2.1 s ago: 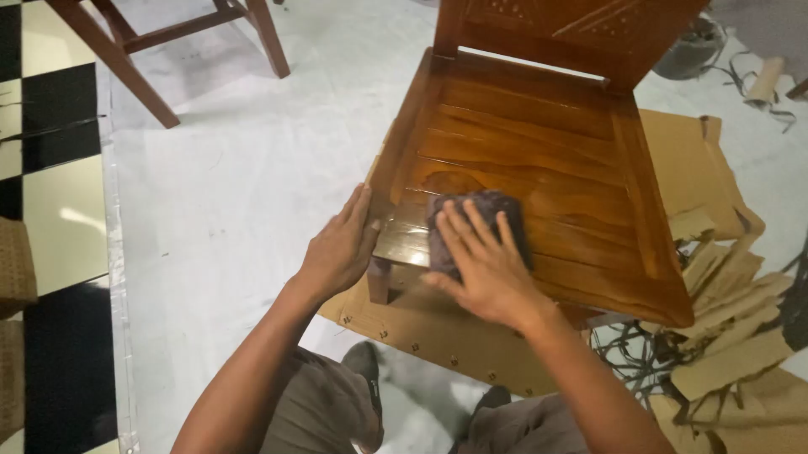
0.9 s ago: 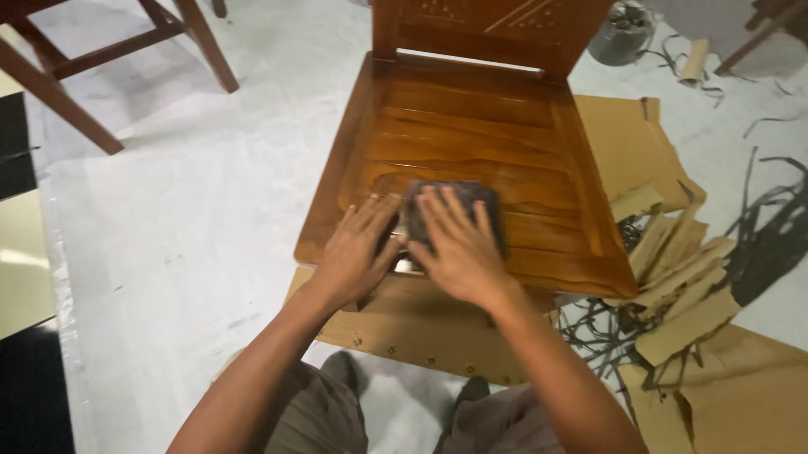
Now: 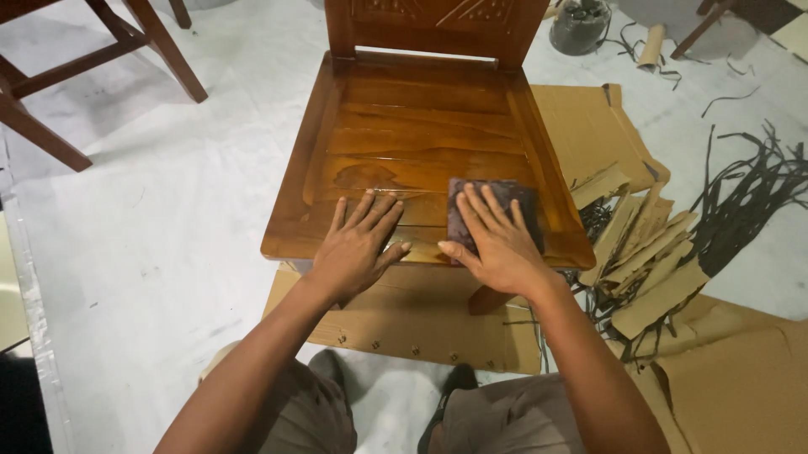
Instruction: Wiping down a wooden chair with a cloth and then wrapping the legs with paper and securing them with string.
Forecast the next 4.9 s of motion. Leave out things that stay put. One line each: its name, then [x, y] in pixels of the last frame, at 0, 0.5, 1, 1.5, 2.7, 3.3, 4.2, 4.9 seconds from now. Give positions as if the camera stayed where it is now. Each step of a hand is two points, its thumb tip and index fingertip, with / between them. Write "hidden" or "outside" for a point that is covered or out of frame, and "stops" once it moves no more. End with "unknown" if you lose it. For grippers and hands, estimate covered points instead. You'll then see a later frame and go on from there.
dark purple folded cloth: [494, 221] [517, 202] [518, 160] [511, 146] [328, 155] [460, 192] [489, 198] [502, 223]
left hand: [408, 246]/[400, 205] [407, 237]/[402, 197] [354, 187]/[354, 159] [347, 184]/[345, 155] [326, 164]/[310, 125] [355, 199]/[351, 162] [361, 198]/[356, 168] [363, 199]/[357, 169]
right hand: [445, 246]/[461, 197] [487, 209]/[487, 178] [482, 165]/[497, 139] [482, 162]/[491, 129] [316, 206]/[300, 162] [434, 213]/[433, 173] [454, 210]/[458, 176] [472, 237]/[474, 199]

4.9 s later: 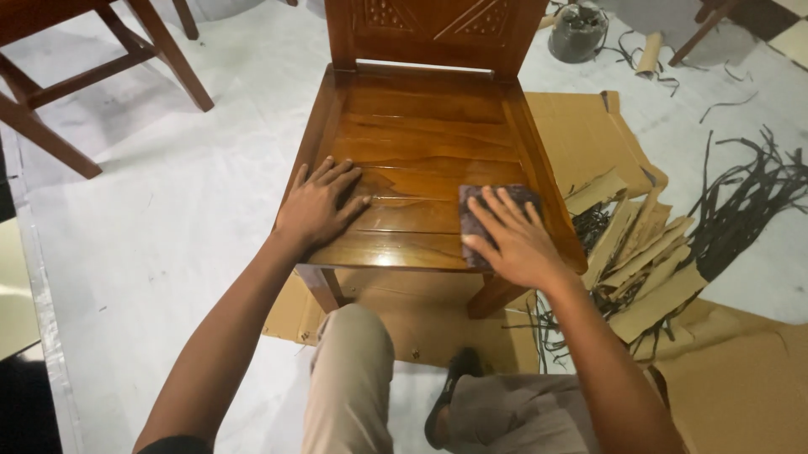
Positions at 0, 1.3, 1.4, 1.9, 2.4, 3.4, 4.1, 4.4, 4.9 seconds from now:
dark purple folded cloth: [500, 224] [473, 160] [438, 162] [406, 148] [382, 142] [360, 85] [443, 82] [470, 84] [512, 98]
left hand: [365, 201]/[359, 172] [353, 196]/[340, 159] [353, 191]/[341, 155] [342, 180]/[335, 151] [340, 172]/[319, 140] [349, 152]/[331, 125] [401, 119]/[386, 95] stops
right hand: [471, 238]/[473, 201] [442, 178]/[450, 144] [407, 188]/[408, 151] [373, 167]/[380, 133] [353, 163]/[352, 129] [331, 96]/[336, 74] [410, 83]/[422, 67] [441, 82]/[454, 68] [484, 96]/[501, 83]

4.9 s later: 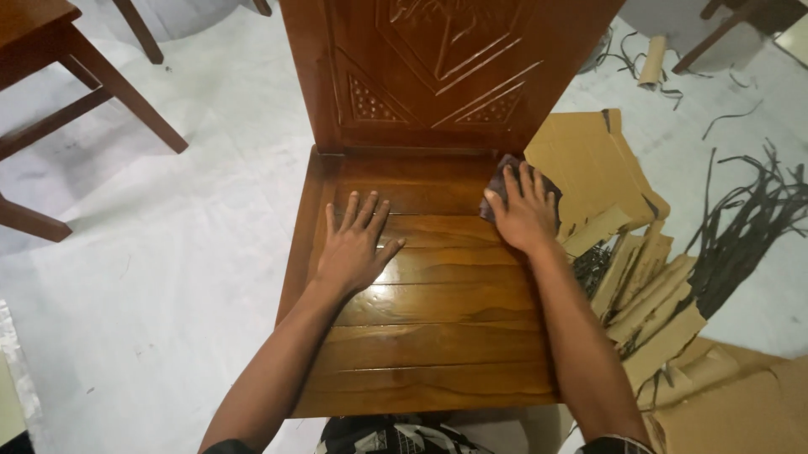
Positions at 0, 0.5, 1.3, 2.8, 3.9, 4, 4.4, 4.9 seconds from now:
dark purple folded cloth: [520, 193] [495, 258] [538, 281] [471, 236] [489, 207] [498, 194] [418, 199] [343, 203]
left hand: [401, 243]/[386, 205] [400, 243]/[386, 205] [402, 243]/[387, 205] [389, 236]/[386, 205] [390, 237]/[386, 207] [390, 238]/[386, 207] [371, 226]/[362, 199] [313, 206]/[297, 188]
right hand: [490, 194]/[507, 171] [466, 279]/[469, 235] [499, 289]/[521, 253] [438, 257]/[442, 216] [457, 219]/[468, 187] [465, 199]/[482, 173] [382, 211]/[395, 178] [319, 245]/[303, 204]

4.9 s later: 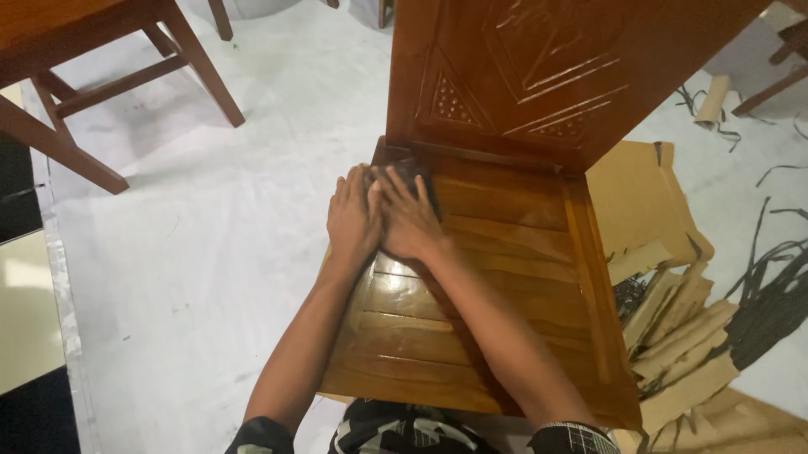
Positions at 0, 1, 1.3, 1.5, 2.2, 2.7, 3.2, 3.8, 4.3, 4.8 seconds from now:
dark purple folded cloth: [404, 189] [568, 280] [493, 270] [412, 265] [509, 290] [419, 271] [431, 313] [462, 340] [500, 342] [494, 339]
left hand: [379, 187]/[363, 168] [415, 281]/[419, 246] [378, 290]/[375, 253] [356, 287]/[352, 252] [381, 306]/[377, 272] [377, 304]/[374, 262] [400, 339]/[404, 296] [406, 329]/[421, 300] stops
right hand: [374, 226]/[365, 184] [529, 283]/[555, 255] [450, 284]/[471, 245] [373, 293]/[383, 245] [467, 306]/[488, 264] [385, 300]/[384, 260] [386, 361]/[396, 314] [407, 383]/[415, 332] [441, 375]/[459, 327] [430, 371]/[453, 320]

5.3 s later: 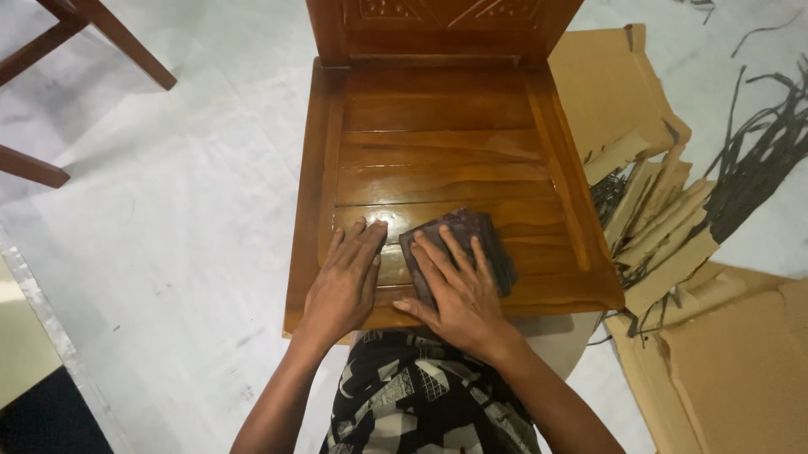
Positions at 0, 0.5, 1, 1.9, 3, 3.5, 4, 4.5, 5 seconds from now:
dark purple folded cloth: [456, 259] [429, 257] [544, 261] [566, 92] [506, 28] [442, 23] [356, 44] outside outside
left hand: [378, 258]/[387, 226] [386, 260]/[386, 224] [429, 284]/[432, 250] [469, 123]/[461, 104] [465, 128]/[461, 109] [471, 124]/[456, 98] [462, 137]/[456, 111] [470, 126]/[455, 99] [469, 129]/[456, 100]
right hand: [396, 305]/[411, 246] [372, 309]/[391, 252] [489, 288]/[512, 239] [592, 70]/[608, 75] [484, 65]/[467, 45] [431, 60]/[407, 47] [356, 75]/[330, 64] [423, 9]/outside outside

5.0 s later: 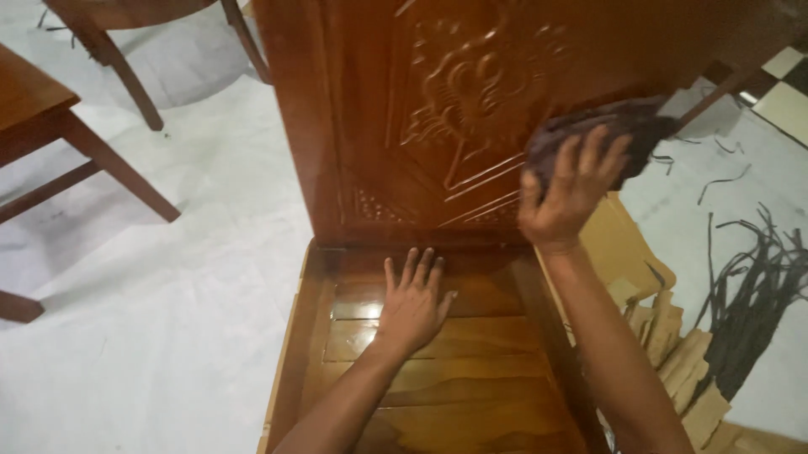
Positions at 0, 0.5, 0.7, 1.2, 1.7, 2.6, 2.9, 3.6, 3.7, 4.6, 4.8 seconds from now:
dark purple folded cloth: [597, 143] [568, 125] [589, 89] [448, 104] [328, 77] hidden hidden [585, 144] [563, 182] [398, 260] [361, 277]
left hand: [454, 294]/[441, 261] [455, 297]/[441, 264] [455, 297]/[436, 263] [455, 294]/[435, 260] [453, 288]/[437, 257] [450, 293]/[434, 259] [450, 292]/[433, 259] [452, 292]/[439, 257] [453, 292]/[440, 258] [396, 267]/[394, 257] [354, 281]/[347, 271]
right hand: [522, 177]/[568, 133] [496, 167]/[532, 119] [515, 126]/[552, 79] [408, 161]/[401, 114] [302, 143]/[268, 97] unknown

